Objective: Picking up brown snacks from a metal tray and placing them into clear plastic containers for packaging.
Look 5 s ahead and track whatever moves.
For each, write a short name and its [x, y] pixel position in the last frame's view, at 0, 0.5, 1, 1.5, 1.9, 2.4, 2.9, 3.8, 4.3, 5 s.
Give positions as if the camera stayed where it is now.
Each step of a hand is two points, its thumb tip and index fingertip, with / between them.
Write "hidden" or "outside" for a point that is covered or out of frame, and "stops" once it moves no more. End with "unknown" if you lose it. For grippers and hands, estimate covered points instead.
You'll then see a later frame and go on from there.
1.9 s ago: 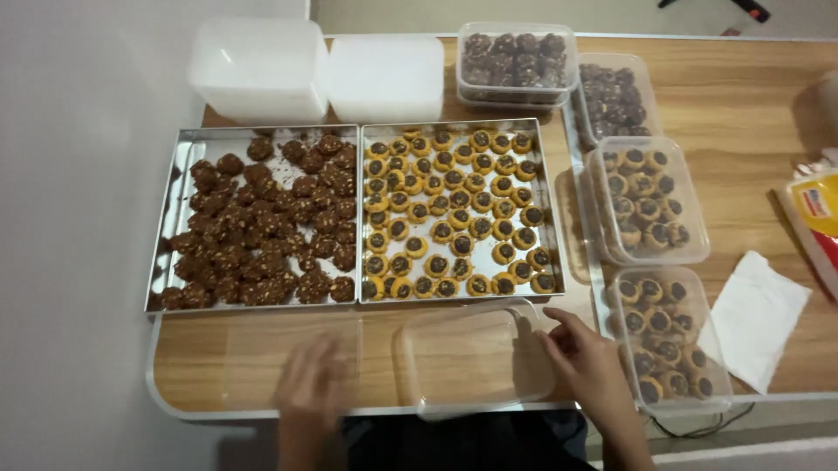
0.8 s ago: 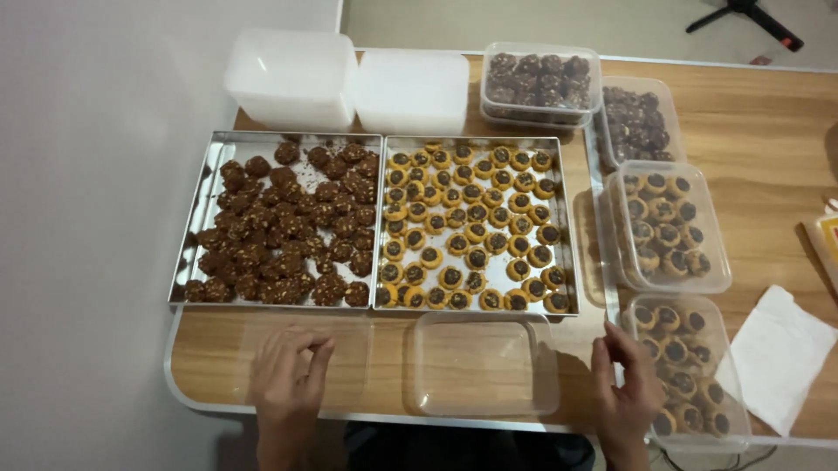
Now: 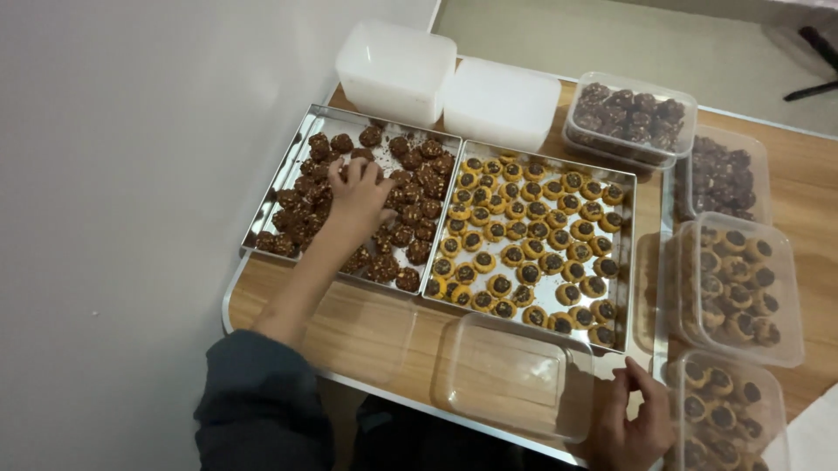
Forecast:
brown nut snack: [376, 177] [389, 182] [488, 352] [485, 345] [483, 344] [475, 340] stops
brown nut snack: hidden hidden hidden hidden hidden hidden [324, 184] [455, 267] [509, 342] [511, 350]
left hand: [396, 220]/[393, 191] [390, 211]/[393, 186] [452, 351]/[482, 338] [470, 341]/[476, 344] [465, 336]/[473, 335] [373, 230]/[382, 237] [342, 198]/[329, 188] [458, 290]/[448, 249] [504, 359]/[503, 324] [513, 336]/[515, 329]
right hand: [627, 374]/[633, 362] [622, 373]/[626, 360] [619, 377]/[625, 366] [621, 382]/[624, 370] [619, 380]/[623, 367] [622, 376]/[625, 365] [616, 380]/[621, 361] [568, 358]/[575, 331] [506, 361]/[512, 335] [520, 371]/[516, 354]

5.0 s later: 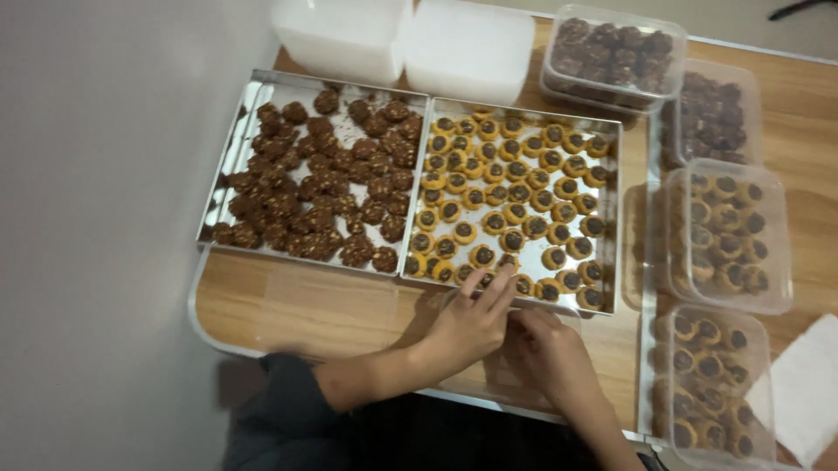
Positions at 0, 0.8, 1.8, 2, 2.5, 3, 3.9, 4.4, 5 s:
brown nut snack: hidden hidden hidden [274, 126] [277, 118] [491, 290] [528, 321] [523, 319] [521, 320]
left hand: [505, 309]/[507, 300] [475, 305]/[476, 313] [301, 184]/[301, 176] [287, 133]/[264, 133] [304, 127]/[279, 133] [484, 304]/[496, 269] [480, 312]/[485, 309] [482, 308]/[485, 305] [448, 320]/[462, 308]
right hand: [515, 340]/[509, 323] [505, 335]/[503, 313] [539, 318]/[535, 308] [530, 319]/[527, 304] [537, 316]/[536, 301] [506, 318]/[512, 282] [534, 335]/[535, 311] [531, 332]/[535, 313] [530, 338]/[535, 318]

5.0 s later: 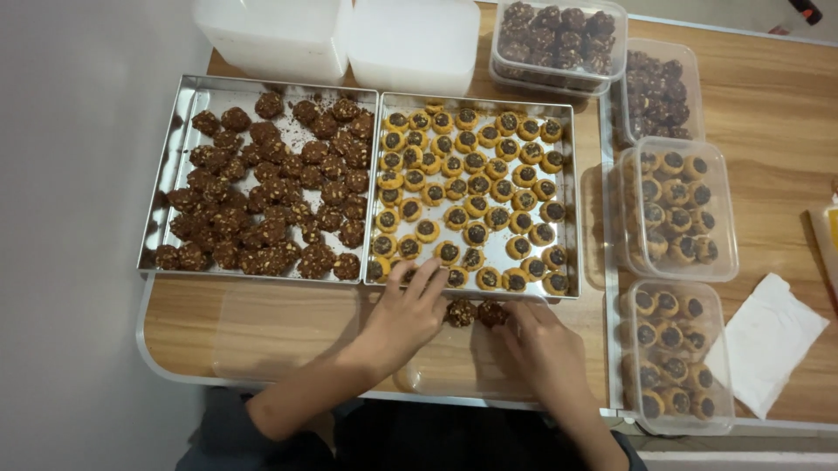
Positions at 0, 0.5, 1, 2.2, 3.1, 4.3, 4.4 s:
brown nut snack: hidden hidden hidden hidden hidden [270, 158] [351, 197]
left hand: [419, 320]/[432, 306] [425, 315]/[433, 305] [438, 311]/[444, 302] [445, 309]/[451, 304] [308, 239]/[324, 227] [288, 166]/[263, 136] [362, 212]/[356, 182]
right hand: [502, 329]/[505, 309] [500, 331]/[508, 315] [502, 331]/[507, 314] [498, 329]/[505, 313] [547, 305]/[549, 289] [554, 282]/[559, 266] [563, 290]/[571, 269]

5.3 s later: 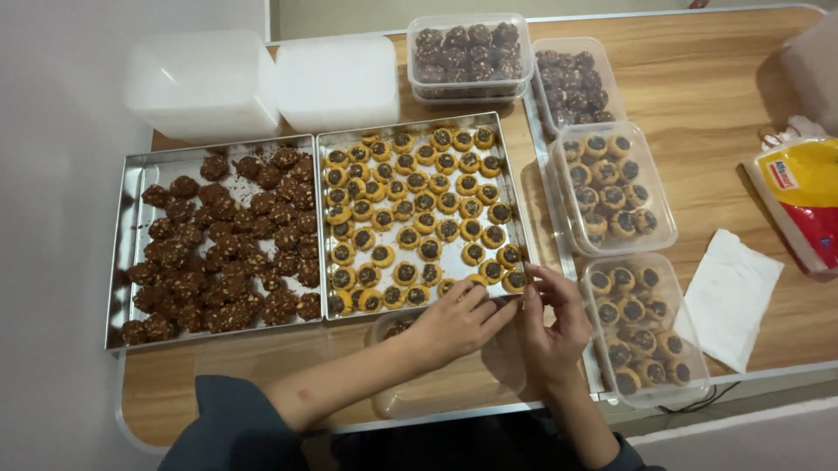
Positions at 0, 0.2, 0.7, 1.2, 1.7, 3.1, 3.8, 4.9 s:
brown nut snack: hidden hidden hidden hidden hidden [370, 351] [400, 367] [405, 365]
left hand: [490, 317]/[515, 300] [486, 317]/[507, 305] [469, 329]/[477, 310] [453, 342]/[460, 305] [201, 225]/[215, 220] [376, 374]/[363, 339] [401, 357]/[405, 357] [91, 240]/[104, 229]
right hand: [532, 289]/[538, 269] [533, 291]/[539, 272] [535, 291]/[537, 274] [534, 292]/[534, 276] [523, 289]/[521, 280] [530, 297]/[536, 282] [525, 302]/[531, 286] [519, 298]/[510, 287]

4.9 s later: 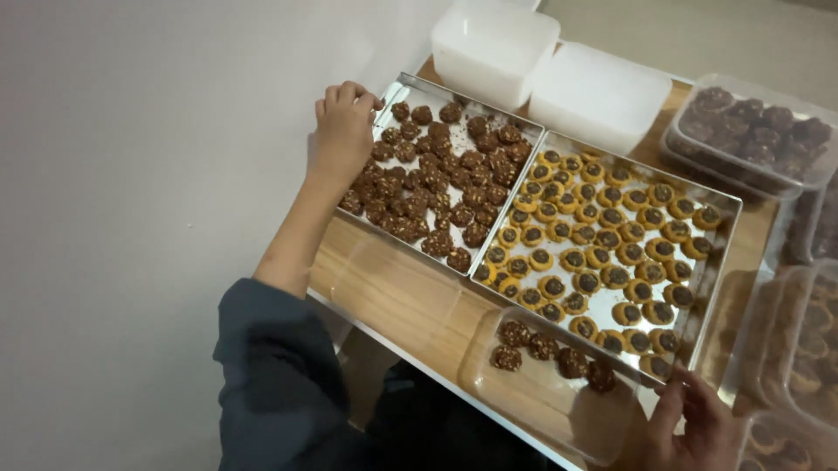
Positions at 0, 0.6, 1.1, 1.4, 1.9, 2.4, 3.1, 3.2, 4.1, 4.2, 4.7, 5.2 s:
brown nut snack: hidden [386, 130] [391, 134] [448, 155] [537, 366] [537, 377] [530, 373] stops
left hand: [368, 115]/[378, 112] [388, 146]/[384, 133] [393, 137]/[384, 123] [455, 168]/[449, 138] [526, 387]/[539, 356] [534, 366]/[544, 368] [517, 388]/[526, 350] [516, 374]/[522, 347] [369, 149]/[372, 144] [378, 159]/[371, 145] [385, 162]/[369, 140] [395, 153]/[377, 127]
right hand: [674, 379]/[669, 364] [673, 370]/[673, 358] [670, 376]/[667, 360] [674, 380]/[683, 367] [678, 387]/[685, 375] [683, 392]/[688, 377] [682, 392]/[689, 378] [686, 395]/[689, 380] [666, 387]/[662, 366] [670, 383]/[667, 368] [670, 382]/[666, 367] [674, 390]/[681, 379]

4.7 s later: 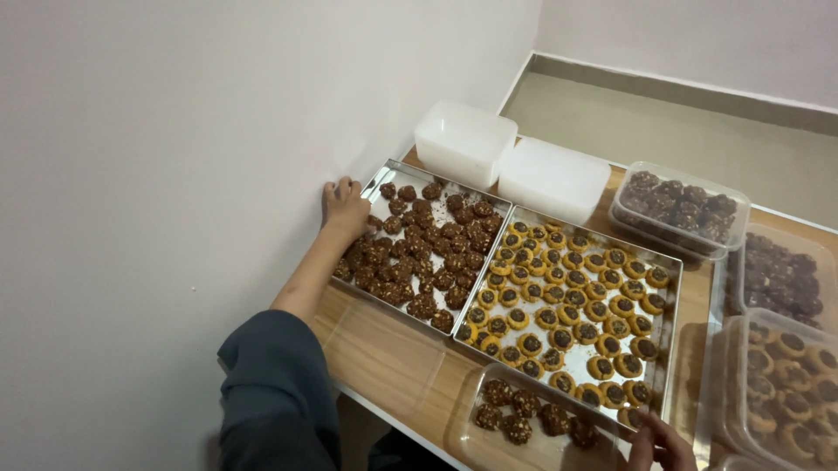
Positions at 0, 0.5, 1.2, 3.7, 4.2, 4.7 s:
brown nut snack: hidden hidden hidden [350, 238] [347, 241] [373, 266]
left hand: [376, 232]/[363, 214] [386, 225]/[370, 203] [401, 267]/[370, 254] [359, 241]/[350, 233] [349, 257]/[355, 244] [394, 261]/[400, 264]

